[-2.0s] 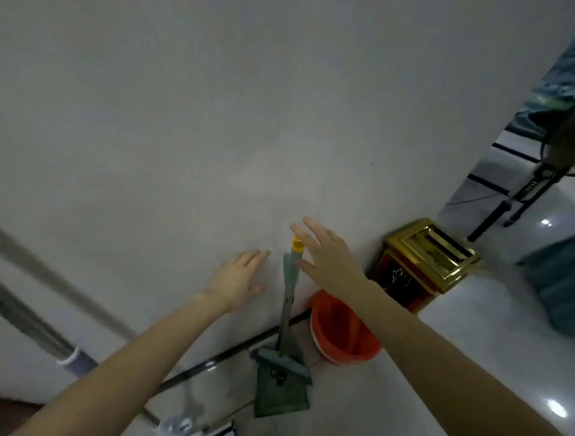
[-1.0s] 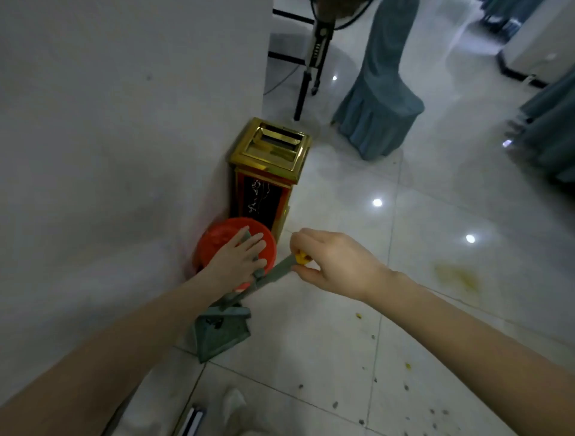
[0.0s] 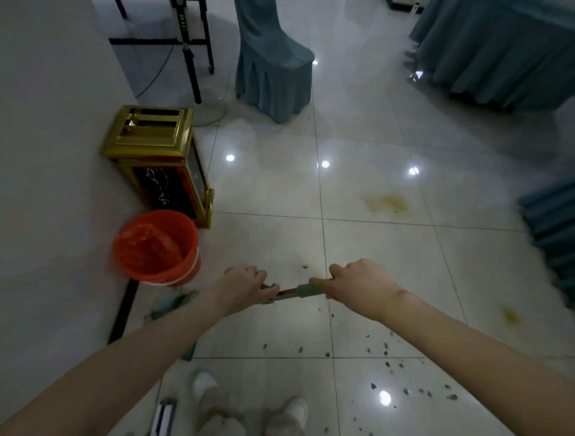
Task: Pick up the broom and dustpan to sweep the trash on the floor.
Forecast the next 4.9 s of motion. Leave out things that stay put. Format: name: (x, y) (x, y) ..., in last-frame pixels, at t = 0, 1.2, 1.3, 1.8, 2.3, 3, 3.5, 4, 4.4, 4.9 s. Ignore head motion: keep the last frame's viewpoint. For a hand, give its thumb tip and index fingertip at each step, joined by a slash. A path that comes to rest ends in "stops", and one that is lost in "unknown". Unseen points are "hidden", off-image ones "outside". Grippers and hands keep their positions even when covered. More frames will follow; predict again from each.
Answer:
teal broom with yellow handle tip: (286, 294) (351, 262) (342, 252) (320, 257) (343, 361) (285, 357) (328, 390) outside (445, 391) (371, 310)
teal long-handled dustpan: (180, 310) (287, 239) (289, 239) (277, 256) (252, 323) (213, 383) (258, 381) (298, 380) (329, 345) (318, 315)
left hand: (261, 292)/(273, 281) (277, 212)/(288, 199) (274, 211)/(288, 197) (225, 222)/(253, 210) (222, 275)/(232, 254) (124, 325)/(173, 303) unknown
right hand: (328, 285)/(307, 270) (400, 303)/(397, 284) (376, 296)/(376, 277) (326, 291)/(322, 286) outside/(375, 424) (338, 418)/(335, 401) outside/(391, 425) outside outside (425, 358)/(416, 349)

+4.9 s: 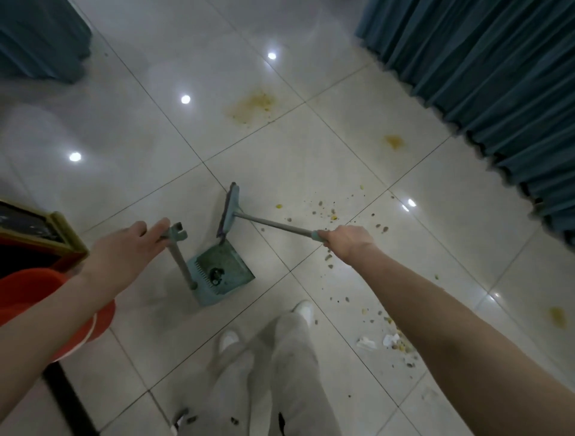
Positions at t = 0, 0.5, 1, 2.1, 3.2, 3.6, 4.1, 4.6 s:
teal broom with yellow handle tip: (274, 225) (369, 242) (396, 210) (364, 250) (412, 198) (360, 247) (408, 224) (503, 249)
teal long-handled dustpan: (216, 274) (266, 250) (327, 213) (297, 197) (360, 149) (325, 156) (324, 161) (434, 177)
left hand: (130, 267)/(159, 229) (225, 209)/(224, 190) (294, 169)/(283, 155) (282, 152)/(293, 139) (344, 110)/(344, 108) (317, 121)/(331, 112) (336, 93)/(349, 88) (429, 114)/(445, 114)
right hand: (328, 237)/(320, 234) (436, 281)/(422, 268) (454, 248)/(447, 243) (380, 305)/(378, 303) (412, 236)/(409, 237) (339, 294)/(344, 293) (401, 260)/(393, 268) (488, 282)/(482, 279)

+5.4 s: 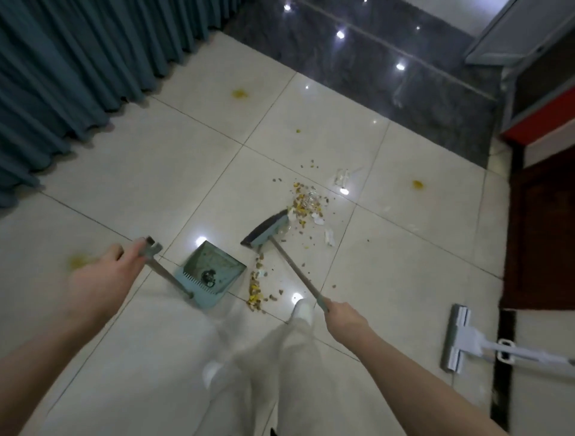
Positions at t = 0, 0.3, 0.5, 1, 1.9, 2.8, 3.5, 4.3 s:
teal broom with yellow handle tip: (293, 265) (295, 272) (284, 226) (273, 137) (276, 162) (315, 88) (281, 190) (366, 123)
teal long-handled dustpan: (208, 276) (194, 286) (193, 261) (202, 168) (195, 105) (266, 64) (223, 77) (298, 83)
pile of food scraps, paper and plastic litter: (306, 207) (306, 207) (306, 207) (306, 207) (293, 179) (304, 139) (276, 188) (306, 193)
left hand: (142, 256)/(143, 240) (118, 245)/(118, 227) (114, 219)/(115, 203) (149, 147)/(158, 131) (173, 65)/(181, 57) (229, 33)/(235, 26) (215, 26)/(223, 28) (283, 37)/(289, 35)
right hand: (332, 310)/(322, 303) (337, 317)/(334, 314) (320, 259)/(320, 263) (292, 162)/(291, 166) (286, 191)/(290, 201) (321, 113)/(317, 116) (274, 231)/(279, 228) (363, 146)/(360, 147)

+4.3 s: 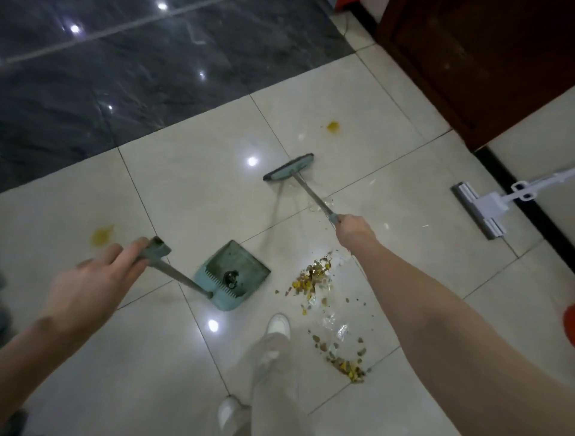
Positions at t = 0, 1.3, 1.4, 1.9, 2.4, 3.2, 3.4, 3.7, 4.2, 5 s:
teal broom with yellow handle tip: (312, 192) (380, 260) (387, 238) (366, 283) outside (290, 358) (286, 391) outside outside (331, 432)
teal long-handled dustpan: (230, 278) (265, 294) (278, 287) (265, 275) (185, 313) (185, 395) (176, 418) (158, 435) outside (217, 397)
pile of food scraps, paper and plastic litter: (316, 288) (316, 288) (316, 288) (316, 288) (288, 347) (311, 375) (311, 375) (327, 395) (331, 361) (331, 361)
left hand: (144, 265)/(141, 244) (194, 232)/(197, 210) (204, 230)/(204, 209) (206, 232)/(210, 212) (155, 253)/(168, 232) (104, 347)/(119, 310) (100, 360)/(115, 324) (98, 357)/(121, 333) (66, 396)/(81, 364) (185, 346)/(198, 315)
right hand: (345, 226)/(335, 223) (398, 315)/(391, 310) (400, 283)/(393, 281) (366, 344)/(361, 333) outside (312, 430)/(306, 412) outside outside outside outside

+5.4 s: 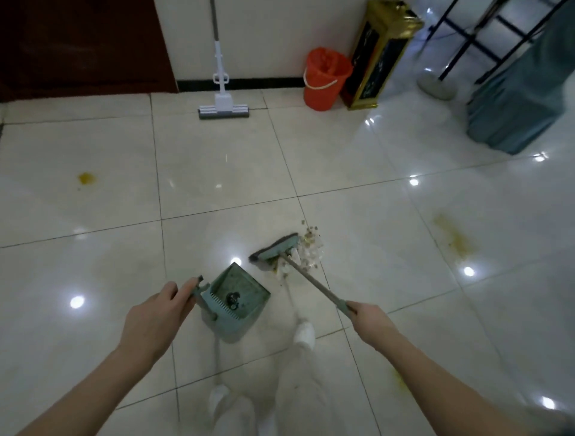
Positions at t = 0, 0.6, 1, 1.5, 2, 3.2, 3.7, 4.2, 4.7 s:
teal broom with yellow handle tip: (309, 277) (330, 232) (323, 245) (304, 298) (353, 263) (300, 354) (316, 349) (326, 323) (344, 375)
teal long-handled dustpan: (233, 302) (263, 299) (286, 288) (264, 319) (263, 331) (277, 357) (277, 375) (293, 366) (293, 384)
pile of food scraps, paper and plastic litter: (296, 253) (302, 252) (302, 252) (301, 276) (303, 278) (311, 302) (292, 321) (284, 308) (286, 328)
left hand: (196, 298)/(190, 285) (216, 313)/(211, 294) (243, 298)/(233, 287) (227, 318)/(227, 298) (227, 325)/(224, 308) (258, 331)/(253, 316) (251, 351)/(248, 335) (268, 360)/(260, 342) (266, 366)/(256, 347)
right hand: (352, 308)/(345, 310) (350, 262)/(347, 267) (319, 276)/(317, 277) (331, 334)/(322, 340) (388, 298)/(390, 313) (336, 400)/(332, 409) (365, 392)/(360, 401) (348, 372)/(343, 369) (397, 425)/(391, 423)

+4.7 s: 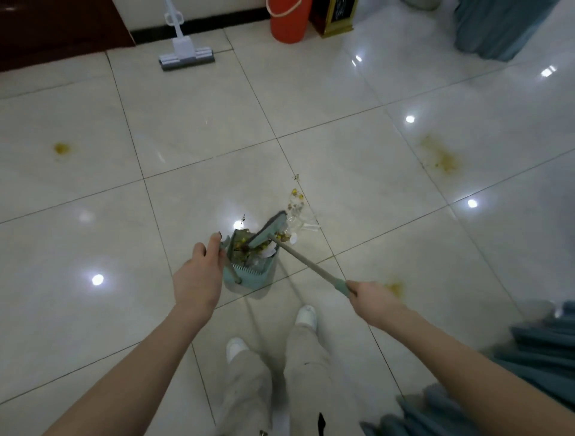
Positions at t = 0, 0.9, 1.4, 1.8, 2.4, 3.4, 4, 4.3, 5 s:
teal broom with yellow handle tip: (304, 260) (292, 267) (312, 218) (340, 182) (325, 241) (350, 283) (358, 300) (340, 335) (339, 294)
teal long-handled dustpan: (250, 263) (239, 273) (242, 277) (280, 246) (286, 263) (279, 344) (298, 338) (300, 346) (279, 347)
pile of food scraps, paper and plastic litter: (265, 246) (261, 251) (269, 241) (269, 241) (275, 242) (272, 286) (284, 285) (278, 290) (268, 297)
left hand: (220, 249)/(213, 237) (211, 261)/(203, 252) (217, 276)/(210, 263) (255, 259)/(242, 254) (255, 270)/(244, 257) (255, 343)/(244, 325) (276, 333)/(264, 318) (277, 327)/(266, 313) (244, 347)/(234, 329)
right hand: (351, 290)/(348, 292) (344, 305)/(339, 294) (354, 247)/(355, 258) (360, 205)/(360, 212) (348, 291)/(345, 288) (405, 318)/(403, 324) (383, 351)/(371, 344) (383, 396)/(376, 390) (381, 325)/(387, 342)

